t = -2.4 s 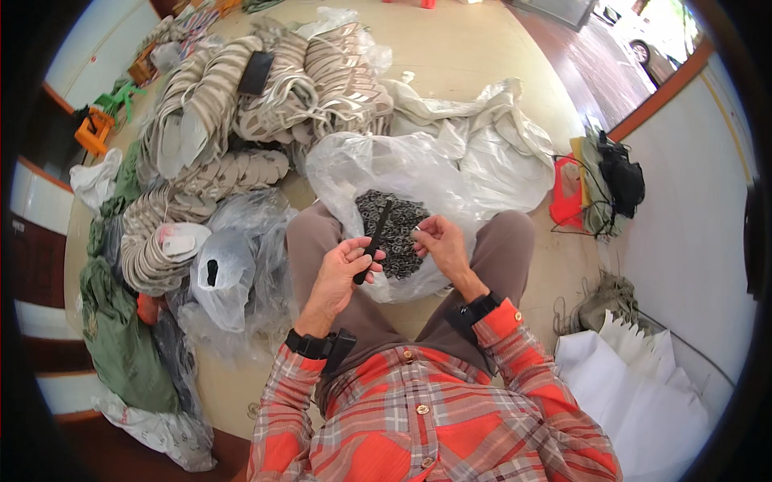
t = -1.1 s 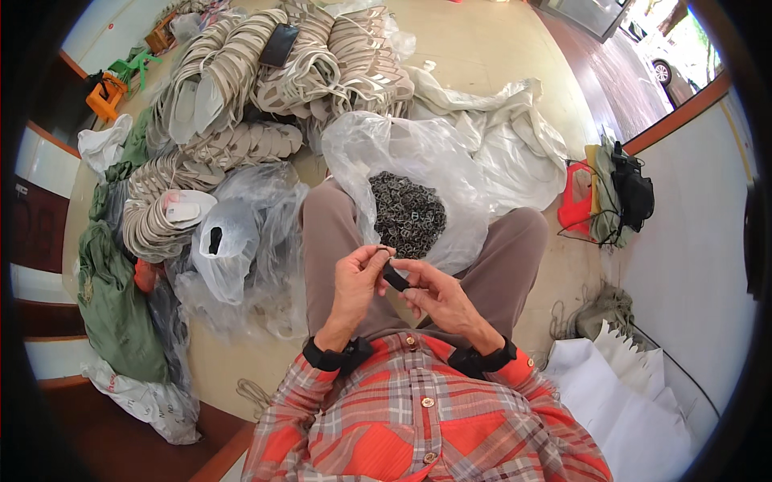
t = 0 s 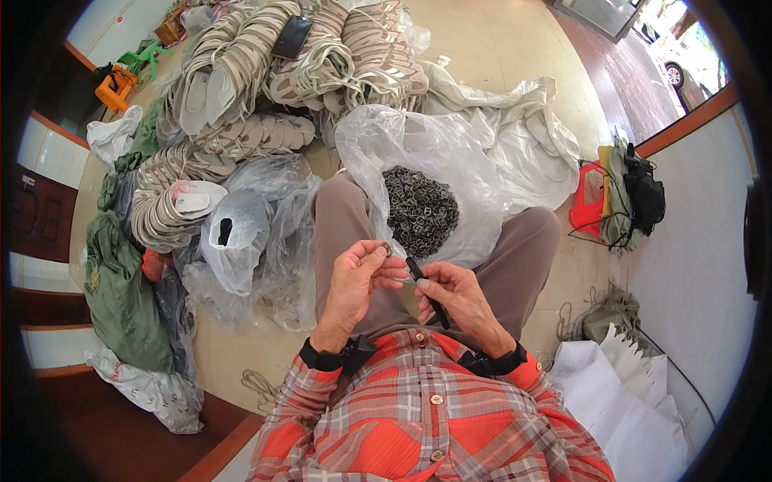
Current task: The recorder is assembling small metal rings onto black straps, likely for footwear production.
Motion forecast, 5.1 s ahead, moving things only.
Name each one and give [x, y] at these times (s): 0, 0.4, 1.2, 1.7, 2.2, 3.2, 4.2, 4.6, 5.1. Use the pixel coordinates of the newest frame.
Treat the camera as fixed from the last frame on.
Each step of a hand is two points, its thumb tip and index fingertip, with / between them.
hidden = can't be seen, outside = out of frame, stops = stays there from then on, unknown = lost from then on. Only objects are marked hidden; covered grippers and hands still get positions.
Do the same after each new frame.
black strap: [426, 290] [422, 291] [422, 292] [421, 292] [414, 298] [415, 279] [425, 279] [424, 305] [427, 275]
small metal ring buckle: [386, 249] [399, 260] [406, 279] [409, 288] [416, 298] [411, 278] hidden hidden hidden
left hand: [382, 249]/[391, 244] [391, 258]/[402, 249] [404, 287]/[413, 267] [405, 297]/[412, 273] [409, 307]/[418, 284] [418, 287]/[411, 274] [421, 278]/[424, 274] [427, 286]/[429, 280] [420, 275]/[427, 271]
right hand: [424, 282]/[416, 276] [419, 284]/[410, 277] [428, 293]/[419, 293] [428, 296]/[422, 290] [433, 307]/[435, 286] [417, 290]/[422, 278] [421, 274]/[428, 272] [425, 284]/[432, 282] [441, 249]/[438, 267]

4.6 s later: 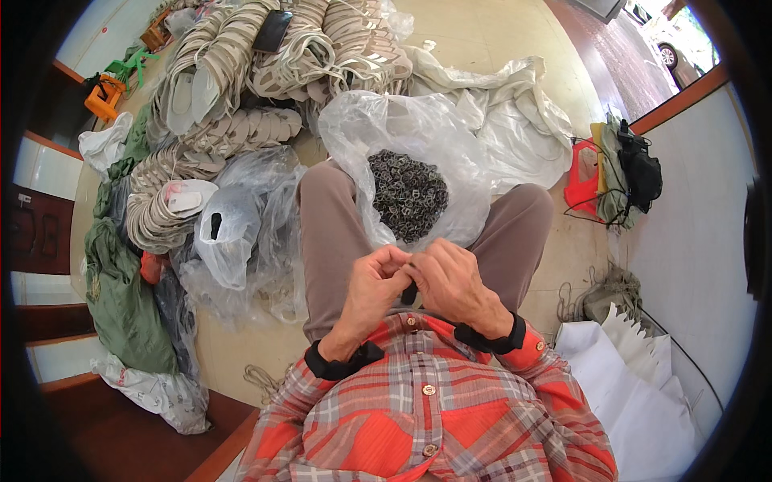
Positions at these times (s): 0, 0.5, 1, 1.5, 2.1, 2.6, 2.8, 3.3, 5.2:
black strap: [409, 287] [411, 256] [413, 257] [413, 255] [412, 257] [404, 269] [398, 272] [393, 280] [387, 295]
left hand: [412, 268]/[414, 261] [404, 256]/[411, 252] [407, 264]/[410, 261] [407, 267]/[409, 264] [404, 267]/[405, 262] [403, 271]/[400, 269] [402, 267]/[395, 269] [408, 271]/[406, 269] [400, 286]/[391, 286]
right hand: [409, 265]/[416, 262] [423, 228]/[422, 247] [424, 232]/[422, 250] [424, 233]/[419, 248] [425, 234]/[424, 247] [424, 245]/[420, 253] [423, 244]/[419, 253] [408, 264]/[420, 269] [411, 278]/[416, 292]

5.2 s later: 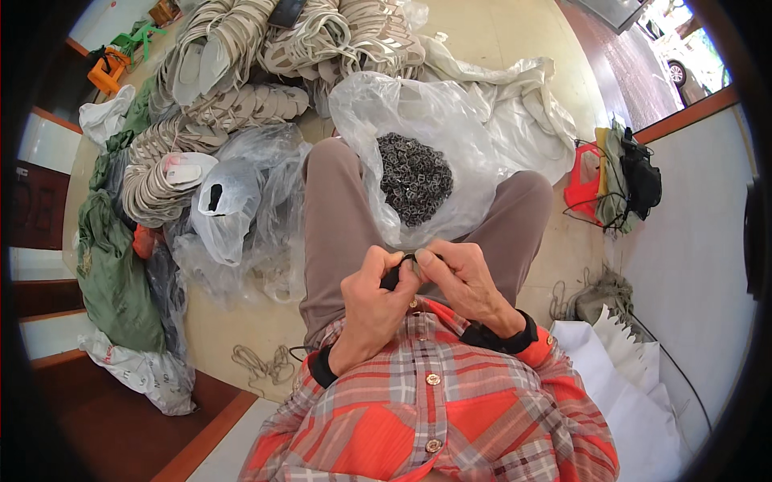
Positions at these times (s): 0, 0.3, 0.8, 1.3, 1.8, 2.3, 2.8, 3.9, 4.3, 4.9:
black strap: [394, 271] [390, 280] [402, 269] [397, 289] [397, 293] [408, 264] [410, 269] [408, 252] [426, 237] [425, 236]
small metal ring buckle: [409, 258] [406, 265] [413, 289] [411, 294] [407, 305] [408, 265] [410, 271] [406, 251] hidden hidden
left hand: [408, 263]/[399, 263] [407, 271]/[398, 269] [408, 292]/[404, 284] [411, 302]/[396, 292] [404, 308]/[401, 301] [401, 267]/[404, 261] [402, 273]/[409, 269] [411, 257]/[405, 267] [412, 241]/[415, 260] [414, 239]/[413, 262]
right hand: [422, 254]/[424, 270] [414, 281]/[421, 279] [439, 312]/[443, 306] [427, 316]/[441, 308] [433, 336]/[438, 326] [420, 265]/[425, 268] [412, 256]/[419, 274] [414, 256]/[423, 254] [414, 244]/[429, 248] [440, 214]/[443, 247]

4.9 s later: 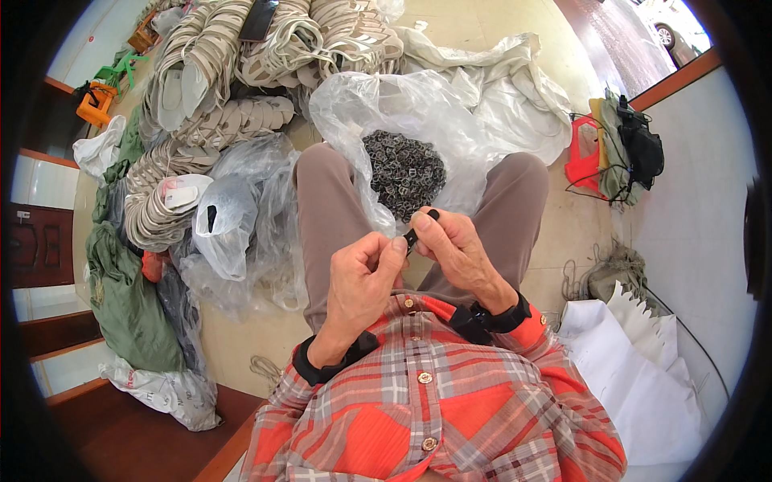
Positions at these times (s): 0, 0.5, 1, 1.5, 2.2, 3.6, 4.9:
black strap: [410, 239] [410, 243] [402, 248] [403, 256] [402, 272] [390, 302] [391, 263]
small metal ring buckle: hidden hidden hidden hidden [409, 263] hidden [392, 261]
left hand: [399, 243]/[401, 265] [397, 251]/[393, 239] [395, 251]/[398, 245] [401, 260]/[404, 252] [405, 265]/[409, 257] [388, 274]/[392, 263] [389, 261]/[395, 246]
right hand: [422, 215]/[430, 247] [420, 220]/[425, 253] [408, 226]/[413, 255] [413, 228]/[417, 252] [411, 237]/[429, 262] [420, 297]/[417, 279] [403, 251]/[414, 258]

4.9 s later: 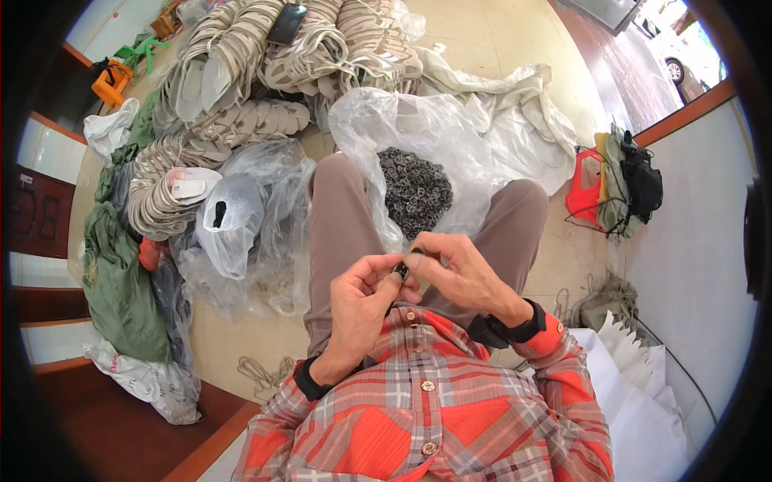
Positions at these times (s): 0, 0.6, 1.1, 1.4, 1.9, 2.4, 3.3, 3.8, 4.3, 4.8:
black strap: [399, 274] [419, 266] [417, 266] [416, 266] [405, 259] [413, 260] [409, 259] [406, 264] [405, 261] [415, 271]
small metal ring buckle: [401, 271] [436, 251] [434, 252] [432, 253] hidden hidden [425, 248] [415, 258] [414, 265] [414, 272]
left hand: [397, 272]/[404, 258] [319, 238]/[320, 272] [339, 253]/[324, 276] [365, 261]/[339, 270] [401, 266]/[398, 272] [402, 267]/[395, 281] [384, 278]/[374, 261] [397, 276]/[389, 262] [404, 267]/[410, 275] [412, 273]/[417, 290]
right hand: [412, 262]/[421, 270] [440, 243]/[446, 260] unknown

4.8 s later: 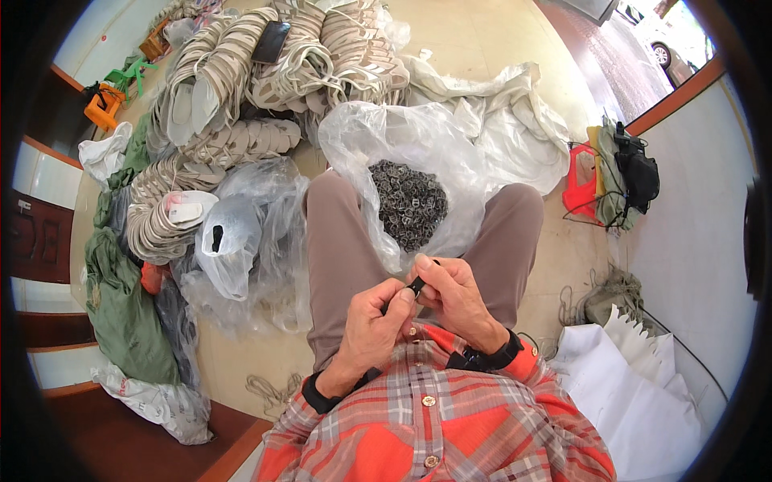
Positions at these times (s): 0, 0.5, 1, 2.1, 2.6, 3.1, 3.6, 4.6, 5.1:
black strap: [413, 288] [417, 292] [412, 293] [385, 298] [398, 299] [399, 312] [400, 307] [372, 281] [379, 292]
small metal ring buckle: [411, 289] [410, 292] [408, 294] [393, 309] [398, 313] [398, 312] [394, 308] [392, 287] [397, 295]
left hand: [410, 291]/[416, 306] [414, 297]/[418, 313] [410, 297]/[411, 307] [392, 316]/[389, 313] [392, 317]/[394, 311] [389, 311]/[407, 315] [388, 302]/[392, 305] [391, 292]/[393, 277] [396, 300]/[397, 284]
right hand: [419, 259]/[420, 290] [429, 263]/[420, 290] [421, 263]/[423, 293] [413, 329]/[415, 317] [418, 338]/[426, 333] [415, 311]/[403, 287] [413, 313]/[407, 299] [402, 283]/[393, 278] [404, 295]/[406, 282]

